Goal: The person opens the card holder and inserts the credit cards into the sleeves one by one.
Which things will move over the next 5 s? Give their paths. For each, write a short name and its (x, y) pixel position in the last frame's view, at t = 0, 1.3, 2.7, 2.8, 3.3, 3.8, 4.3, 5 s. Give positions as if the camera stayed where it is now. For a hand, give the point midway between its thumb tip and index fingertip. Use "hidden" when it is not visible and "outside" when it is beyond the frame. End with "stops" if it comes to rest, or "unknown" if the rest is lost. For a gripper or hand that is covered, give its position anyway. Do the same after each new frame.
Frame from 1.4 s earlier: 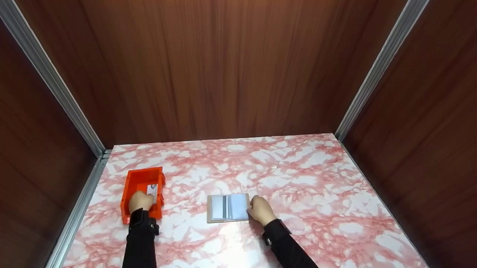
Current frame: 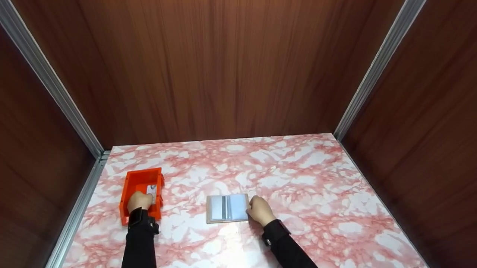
white credit card: (151, 191) (153, 186) (141, 183) (141, 182) (142, 172) (155, 168) (171, 178) (195, 191)
left hand: (152, 197) (156, 191) (141, 186) (140, 185) (142, 176) (155, 174) (171, 181) (195, 193)

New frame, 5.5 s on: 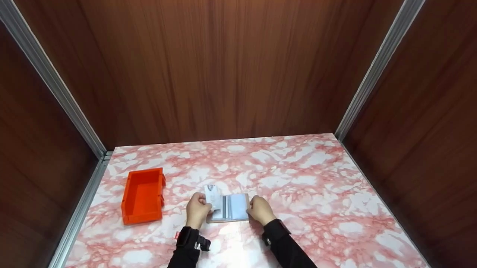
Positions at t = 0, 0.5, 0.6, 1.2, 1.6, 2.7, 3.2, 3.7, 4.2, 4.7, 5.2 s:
white credit card: (212, 197) (221, 203) (222, 204) (225, 206) (226, 207) (228, 207) (232, 206) (236, 205) stops
tan card holder with clear sleeves: (229, 208) (231, 208) (231, 208) (234, 208) (235, 208) (237, 208) (239, 210) (238, 214) (232, 210) (228, 208) (228, 208)
left hand: (211, 200) (220, 205) (221, 206) (223, 209) (224, 208) (227, 208) (231, 206) (234, 207) (231, 205) (220, 200) (208, 199)

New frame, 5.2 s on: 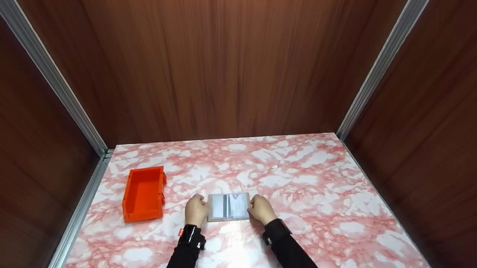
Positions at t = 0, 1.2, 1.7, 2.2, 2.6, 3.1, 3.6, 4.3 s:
tan card holder with clear sleeves: (229, 207) (229, 207) (229, 207) (229, 206) (231, 205) (232, 205) (236, 205) (239, 202)
left hand: (209, 198) (211, 204) (212, 204) (214, 202) (219, 199) (228, 197) (236, 197) (240, 203)

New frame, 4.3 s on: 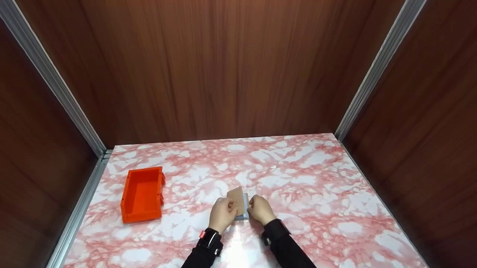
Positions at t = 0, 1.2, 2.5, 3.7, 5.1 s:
right hand: (254, 204) (256, 202) (267, 200) (255, 197) (247, 199)

